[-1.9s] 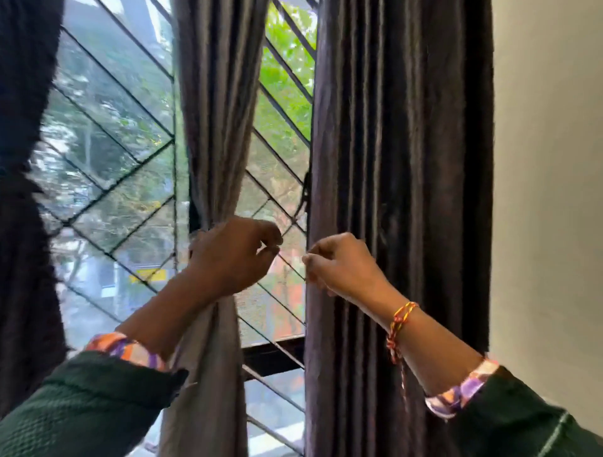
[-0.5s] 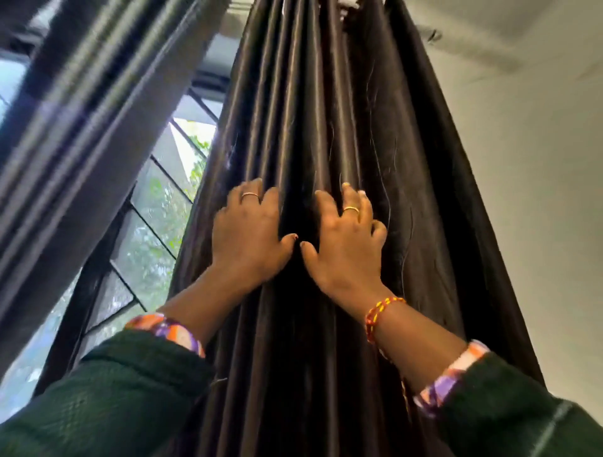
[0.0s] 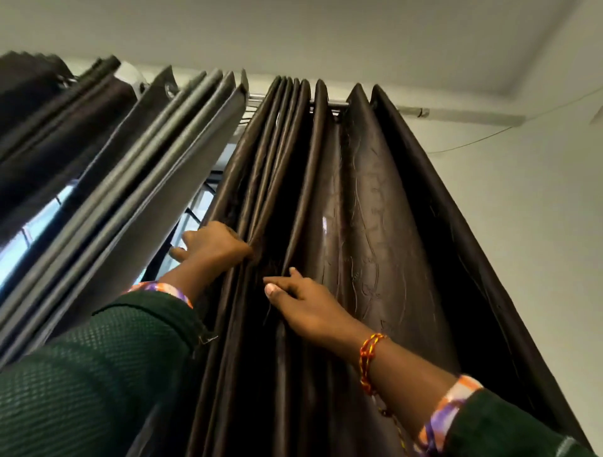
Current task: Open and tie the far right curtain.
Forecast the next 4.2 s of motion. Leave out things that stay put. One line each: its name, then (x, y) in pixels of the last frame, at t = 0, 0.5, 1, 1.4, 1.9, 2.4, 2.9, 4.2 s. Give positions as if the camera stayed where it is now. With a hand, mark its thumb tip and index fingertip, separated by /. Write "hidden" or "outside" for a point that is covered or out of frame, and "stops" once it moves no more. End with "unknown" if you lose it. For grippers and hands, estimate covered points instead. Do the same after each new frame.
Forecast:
dark brown curtain: (247, 259) (225, 251) (220, 241) (234, 264) (247, 256) (244, 218) (244, 218) (261, 258)
dark brown curtain: (386, 259) (376, 254) (370, 246) (388, 265) (379, 257) (395, 255) (461, 255) (400, 267)
left hand: (257, 251)/(240, 251) (170, 215)/(161, 212) (287, 256)/(299, 252) (233, 278)/(226, 274) (246, 260)/(244, 250) (364, 226)/(354, 222) (505, 248)/(494, 230) (321, 218)/(323, 220)
right hand: (267, 288)/(261, 277) (367, 269)/(369, 267) (303, 238)/(301, 245) (369, 239)/(373, 220) (320, 243)/(315, 224) (391, 250)/(378, 225) (501, 235)/(489, 218) (343, 226)/(334, 215)

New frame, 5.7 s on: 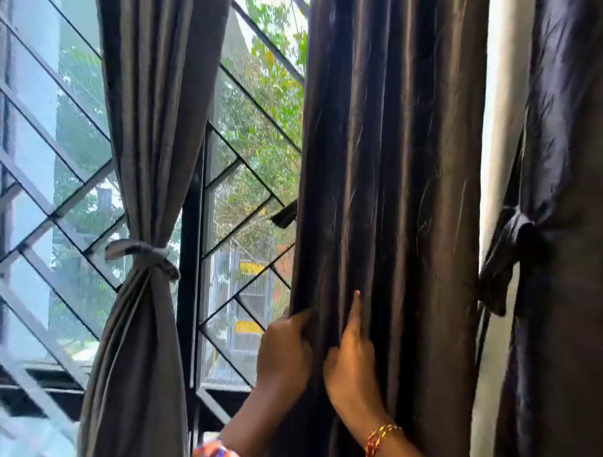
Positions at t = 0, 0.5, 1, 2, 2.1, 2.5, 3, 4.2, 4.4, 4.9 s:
dark brown curtain: (386, 226) (375, 299) (344, 334) (356, 348) (356, 346) (347, 358) (337, 360) (367, 210) (358, 198) (338, 183)
left hand: (300, 336)/(321, 309) (290, 374)/(294, 384) (261, 400)/(265, 401) outside outside outside outside/(286, 437) (351, 217)/(293, 154) (372, 123)/(360, 145) (333, 167)/(334, 168)
right hand: (336, 346)/(364, 290) outside/(312, 404) (347, 423)/(356, 402) outside/(462, 414) outside outside outside (414, 285)/(383, 243) (406, 276)/(373, 246) (294, 254)/(313, 222)

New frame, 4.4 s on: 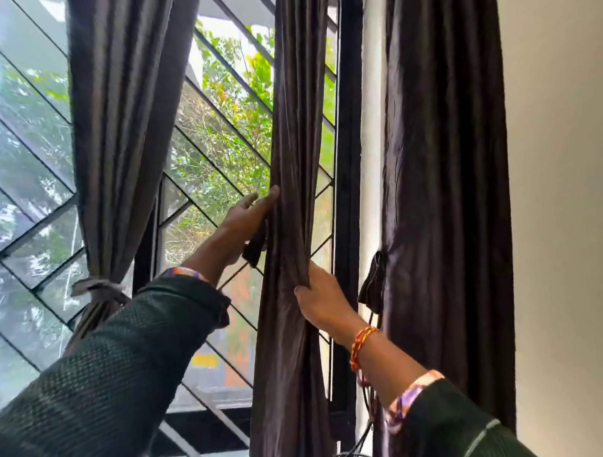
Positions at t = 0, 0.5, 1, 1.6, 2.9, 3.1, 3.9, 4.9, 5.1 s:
dark brown curtain: (292, 226) (269, 213) (256, 199) (270, 225) (263, 235) (254, 235) (255, 232) (235, 235) (240, 225)
left hand: (279, 190)/(277, 199) (258, 214)/(262, 213) (235, 210)/(243, 215) (255, 209)/(228, 222) (268, 193)/(282, 191) (269, 170)/(274, 155) (254, 177)/(250, 169) (225, 185)/(226, 184) (229, 191)/(232, 194)
right hand: (304, 285)/(286, 267) (232, 275)/(247, 251) (289, 214)/(285, 230) (312, 215)/(310, 217) (258, 166)/(265, 167) (259, 150)/(261, 159) (263, 165)/(266, 177) (247, 214)/(254, 217) (254, 217)/(262, 220)

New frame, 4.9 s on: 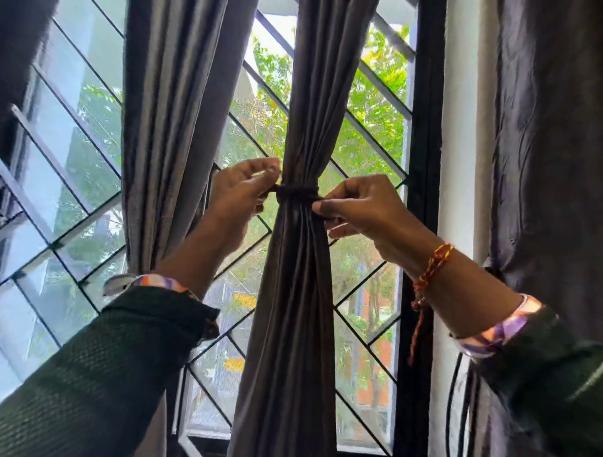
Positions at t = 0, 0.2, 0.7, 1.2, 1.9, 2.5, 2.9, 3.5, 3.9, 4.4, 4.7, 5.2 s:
dark brown curtain: (300, 231) (304, 218) (587, 295) stops
dark brown curtain: (551, 198) (551, 198) (551, 198) outside (601, 221) (585, 313) (570, 341) (560, 338) (559, 358) (529, 350) (530, 358) (578, 321)
left hand: (285, 167)/(286, 166) (289, 177)/(292, 181) (421, 58)/(413, 59) outside/(567, 21) (542, 310)/(553, 277) (543, 361)/(544, 376) (527, 370)/(545, 385) (514, 364)/(514, 373) (504, 368)/(507, 379) outside/(597, 398) (569, 393)/(549, 338) outside
right hand: (311, 206)/(322, 210) (320, 212)/(330, 216) (412, 78)/(424, 89) outside (570, 318)/(580, 252) outside outside (586, 455)/(570, 379) outside outside/(538, 408) outside/(544, 432) outside/(584, 284)

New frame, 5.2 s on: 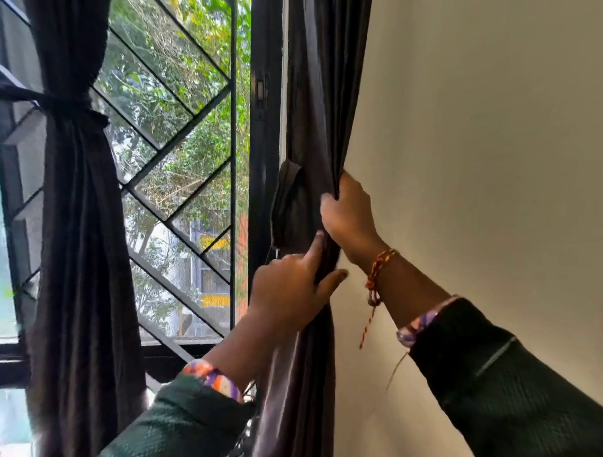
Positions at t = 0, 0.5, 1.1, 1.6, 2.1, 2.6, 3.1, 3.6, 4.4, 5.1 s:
dark brown curtain: (313, 207) (311, 188) (294, 178) (307, 176) (318, 169) (314, 180) (323, 199) (310, 187) (318, 178) (317, 172)
left hand: (344, 260)/(330, 222) (271, 184)/(261, 174) (273, 110)/(299, 146) (286, 114)/(318, 144) (303, 141)/(320, 160) (267, 164)/(267, 179) (260, 82)/(284, 139) (302, 148)/(299, 147) (288, 191)/(309, 140) (317, 146)/(338, 139)
right hand: (326, 191)/(327, 175) (325, 188)/(325, 173) (288, 179)/(285, 171) (367, 112)/(338, 136) (351, 158)/(344, 164) (374, 121)/(357, 143) (369, 126)/(353, 156) (388, 104)/(368, 110) (289, 99)/(287, 111) (295, 104)/(306, 110)

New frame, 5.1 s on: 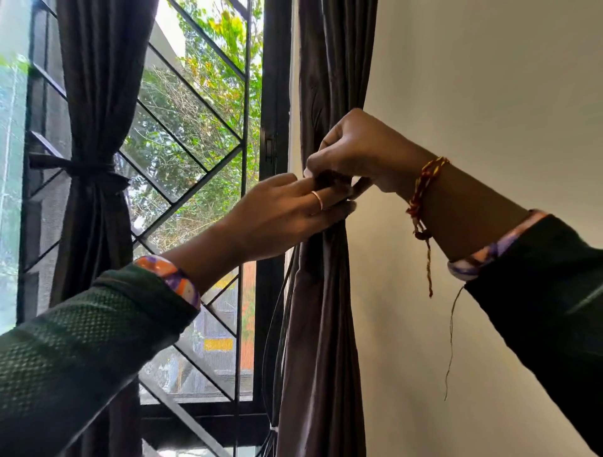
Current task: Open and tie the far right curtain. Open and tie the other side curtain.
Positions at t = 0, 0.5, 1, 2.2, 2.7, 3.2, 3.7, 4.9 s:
dark brown curtain: (325, 231) (315, 224) (313, 220) (286, 208) (295, 211) (294, 221) (292, 277) hidden
left hand: (324, 207)/(344, 200) (325, 195)/(306, 200) (315, 185)/(303, 165) (278, 186)/(279, 190) (280, 177)/(283, 185) (265, 192)/(271, 191) (286, 312)/(292, 329) unknown
right hand: (303, 170)/(313, 175) (297, 203)/(298, 183) (317, 161)/(316, 147) (260, 215)/(282, 219) (287, 188)/(294, 189) (308, 207)/(310, 226) (289, 323)/(294, 307) unknown

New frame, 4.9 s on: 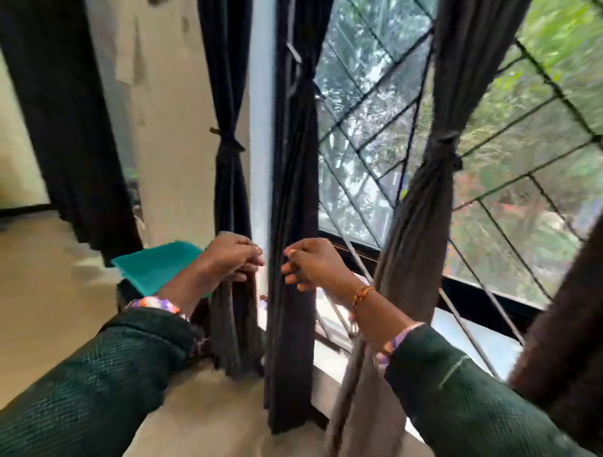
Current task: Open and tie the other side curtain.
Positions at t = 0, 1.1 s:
left hand: (262, 249)/(265, 254) (40, 136)/(48, 143)
right hand: (289, 250)/(285, 254) (70, 143)/(65, 146)

